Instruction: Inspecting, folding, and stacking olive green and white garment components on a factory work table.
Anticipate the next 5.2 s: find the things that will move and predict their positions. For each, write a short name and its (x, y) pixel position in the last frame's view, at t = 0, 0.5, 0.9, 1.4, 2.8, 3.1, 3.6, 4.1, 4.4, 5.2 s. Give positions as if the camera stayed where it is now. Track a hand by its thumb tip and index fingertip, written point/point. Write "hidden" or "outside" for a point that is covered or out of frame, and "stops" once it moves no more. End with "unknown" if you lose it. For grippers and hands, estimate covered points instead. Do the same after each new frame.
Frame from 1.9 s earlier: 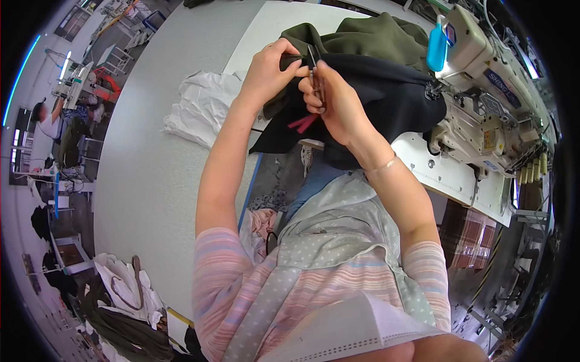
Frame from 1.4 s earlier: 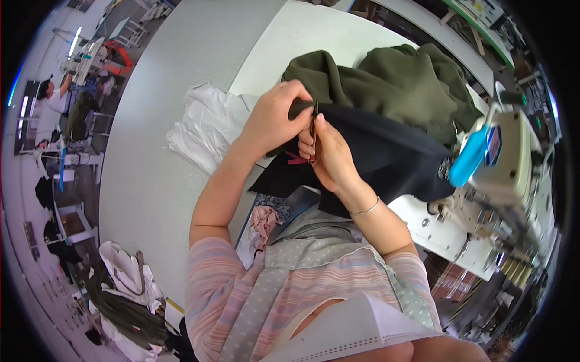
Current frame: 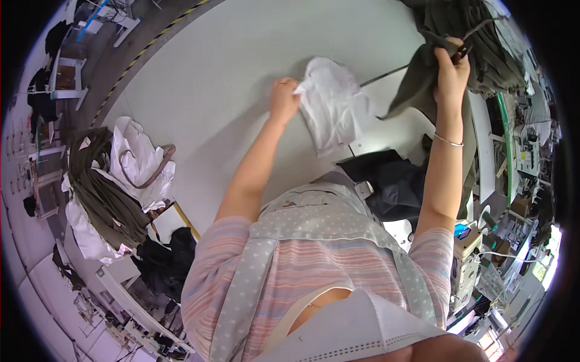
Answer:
thread snips with red ribbon: (461, 52) (334, 68) (330, 75) (325, 82) (275, 124) (272, 98) (262, 100) (355, 79) hidden hidden
olive garment panel with pocket: (421, 80) (355, 97) (351, 117) (335, 133) (320, 138) (298, 138) (292, 140) (333, 126) (368, 93) (381, 93)
crumpled white paper sheet: (331, 104) (193, 125) (262, 155) (244, 70) (229, 115) (223, 109) (217, 113) (237, 109) stops
brown fabric strap: (159, 167) (159, 167) (159, 167) (159, 167) (181, 180) (190, 181) (239, 174) (171, 139) (171, 139) (294, 73)
left hand: (298, 96)/(296, 85) (177, 144)/(168, 141) (232, 179)/(218, 169) (196, 81)/(182, 74) (196, 165)/(190, 157) (199, 182)/(190, 175) (273, 107)/(266, 101) (279, 139)/(277, 118) (251, 136)/(239, 104) (261, 127)/(249, 93)
right hand: (436, 44)/(441, 38) (336, 70)/(333, 66) (290, 129)/(284, 130) (313, 98)/(308, 97) (267, 139)/(277, 140) (261, 109)/(261, 117) (254, 108)/(271, 114) (342, 79)/(336, 88) (413, 34)/(395, 25) (358, 56)/(359, 58)

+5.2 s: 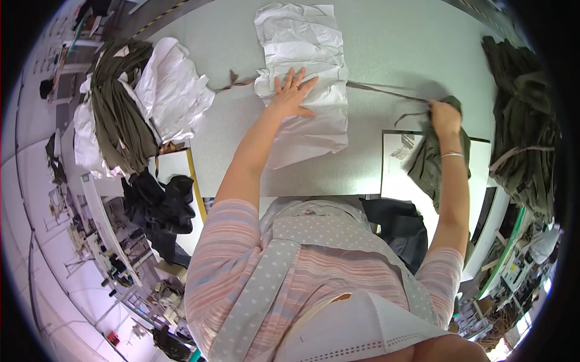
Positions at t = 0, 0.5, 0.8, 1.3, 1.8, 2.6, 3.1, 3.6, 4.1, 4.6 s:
thread snips with red ribbon: hidden hidden (439, 137) (445, 130) hidden hidden hidden (390, 170) (384, 164) (376, 156)
olive garment panel with pocket: (435, 149) (442, 152) (448, 145) (448, 149) (469, 153) (409, 85) (336, 93) (319, 123) (387, 74) (355, 79)
olive garment panel: hidden hidden hidden hidden hidden (426, 172) (423, 150) (410, 141) (413, 148) (413, 148)
brown fabric strap: (372, 88) (378, 98) (366, 99) stops
large white wrapping paper: (174, 89) (174, 89) (165, 88) (152, 84) (198, 116) stops
left hand: (310, 118)/(315, 79) (247, 75)/(228, 61) (206, 108)/(190, 100) (207, 123)/(198, 111) (326, 141)/(333, 115) outside (283, 71)/(297, 63) (285, 122)/(289, 104) (359, 38)/(378, 12) (309, 56)/(314, 19)
right hand: (434, 105)/(434, 106) (444, 125)/(443, 117) (445, 140)/(444, 129) (448, 137)/(449, 123) (508, 128)/(510, 124) (422, 194)/(445, 185) (520, 177)/(520, 174) (384, 169)/(395, 155) (436, 145)/(446, 135) (389, 149)/(368, 157)

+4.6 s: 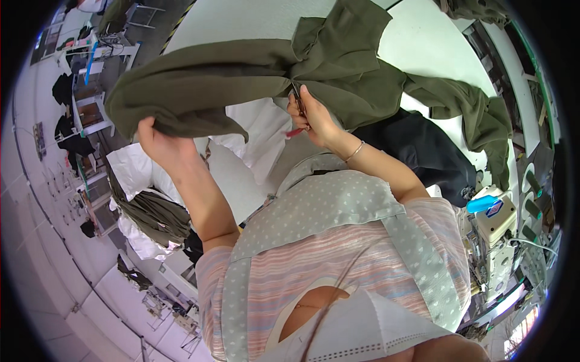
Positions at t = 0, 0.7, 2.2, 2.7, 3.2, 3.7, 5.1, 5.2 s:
thread snips with red ribbon: (299, 101) (294, 110) hidden (285, 57) (307, 31) (301, 23) hidden hidden
olive garment panel with pocket: (195, 86) (193, 108) outside (247, 91) (256, 91) (250, 90) (263, 73) (263, 73)
left hand: (149, 114)/(143, 92) (154, 143)/(148, 120) (101, 123)/(97, 119) (211, 167)/(213, 156) (223, 163)/(219, 156) (198, 153)/(197, 151) (275, 106)/(255, 83) (285, 112)/(263, 86)
right hand: (304, 86)/(294, 108) (292, 89)/(287, 108) outside (273, 57)/(275, 64) (295, 30)/(292, 32) (285, 35)/(286, 24) (333, 55)/(336, 45) (330, 56)/(329, 45)

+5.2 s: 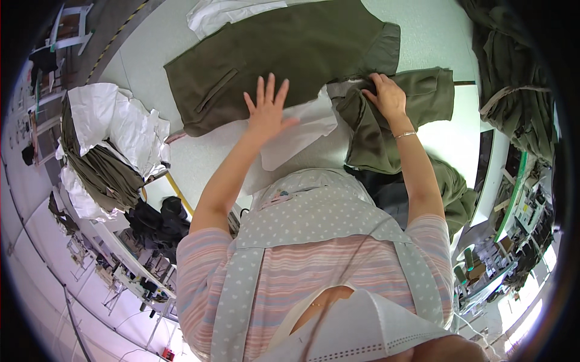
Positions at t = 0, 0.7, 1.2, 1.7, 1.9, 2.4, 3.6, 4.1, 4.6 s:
thread snips with red ribbon: hidden hidden (414, 142) (338, 119) (341, 113) (360, 95) (312, 46) (343, 42) (408, 46)
olive garment panel with pocket: (283, 59) (283, 59) (283, 59) (283, 59) (277, 60) (279, 60) (236, 33) (247, 15) (195, 6)
olive garment panel: (390, 118) (397, 104) (432, 94) (445, 100) stops
crumpled white paper sheet: (301, 127) (301, 127) (301, 127) (301, 127) (288, 125) (286, 123) (289, 105) stops
left hand: (293, 119)/(285, 82) (256, 80)/(254, 63) (240, 137)/(233, 108) (229, 106)/(232, 96) (210, 75)/(210, 75) (225, 107)/(231, 92) outside unknown
right hand: (366, 89)/(372, 79) (331, 115)/(333, 110) (411, 142)/(422, 143) (328, 120)/(342, 109) (325, 112)/(330, 108) (340, 99)/(342, 94) (292, 49)/(303, 33) (313, 40)/(336, 25) (402, 41)/(402, 37)

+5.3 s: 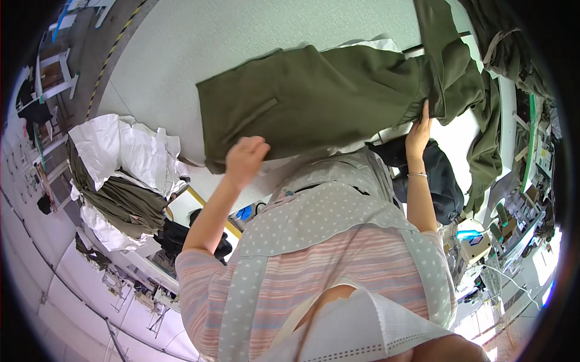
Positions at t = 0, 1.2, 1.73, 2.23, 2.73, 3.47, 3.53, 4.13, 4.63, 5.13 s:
thread snips with red ribbon: hidden (304, 89) hidden hidden hidden hidden hidden (353, 60) (287, 60) (278, 39)
olive garment panel with pocket: (313, 100) (321, 178) (323, 174) (327, 168) (331, 160) (303, 164) (295, 151) (285, 87) (256, 65) (258, 62)
crumpled white paper sheet: (362, 44) (319, 149) (320, 149) (325, 143) (329, 136) (327, 136) (346, 119) (316, 28) (240, 3) (257, 27)
brown fabric strap: (208, 150) (208, 150) (167, 48) (189, 24) (216, 46) (243, 72) (243, 72) (243, 72) (243, 72) (253, 73)
left hand: (262, 155)/(267, 143) (304, 192)/(305, 180) (303, 188)/(307, 179) (304, 178)/(310, 171) (306, 174)/(310, 166) (261, 170)/(275, 160) (255, 143)/(265, 132) (221, 85)/(226, 70) (200, 84)/(190, 70) (270, 98)/(261, 70)
right hand: (418, 122)/(421, 102) (312, 92)/(302, 84) (216, 36)/(225, 39) unknown

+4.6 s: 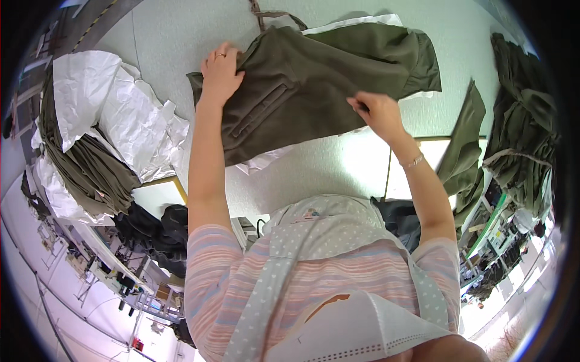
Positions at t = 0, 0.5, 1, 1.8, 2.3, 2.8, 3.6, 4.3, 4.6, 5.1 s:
thread snips with red ribbon: (362, 107) (364, 82) (336, 114) (364, 187) (374, 222) hidden hidden hidden (394, 223) (415, 260)
olive garment panel with pocket: (313, 83) (311, 77) (318, 62) (314, 75) (314, 75) (314, 75) (335, 105) (379, 128) (405, 159) (405, 159)
olive garment panel: (462, 145) (462, 145) (462, 145) (462, 145) (462, 145) (462, 145) (462, 145) (462, 145) (462, 145) (442, 179)
olive garment panel: (469, 195) (469, 195) (469, 195) (469, 195) (469, 195) (469, 195) (469, 195) (469, 195) (469, 195) (456, 247)
crumpled white paper sheet: (353, 23) (354, 58) (353, 91) (268, 154) stops
brown fabric strap: (272, 15) (297, 57) (317, 97) (338, 145) (329, 145) (311, 146) (360, 36) stops
left hand: (241, 70)/(239, 48) (310, 123)/(318, 93) (304, 88)/(299, 84) (297, 109)/(303, 87) (284, 29)/(264, 29) outside (308, 133)/(315, 106) (297, 122)/(304, 96) (417, 180)/(439, 186) (465, 249)/(468, 258)
right hand: (354, 96)/(356, 93) (349, 79)/(352, 87) (330, 115)/(336, 104) (376, 251)/(377, 235) (367, 222)/(374, 212) (351, 122)/(335, 104) (431, 115)/(435, 117) (408, 136)/(410, 126) (409, 214)/(396, 215) (428, 252)/(418, 251)

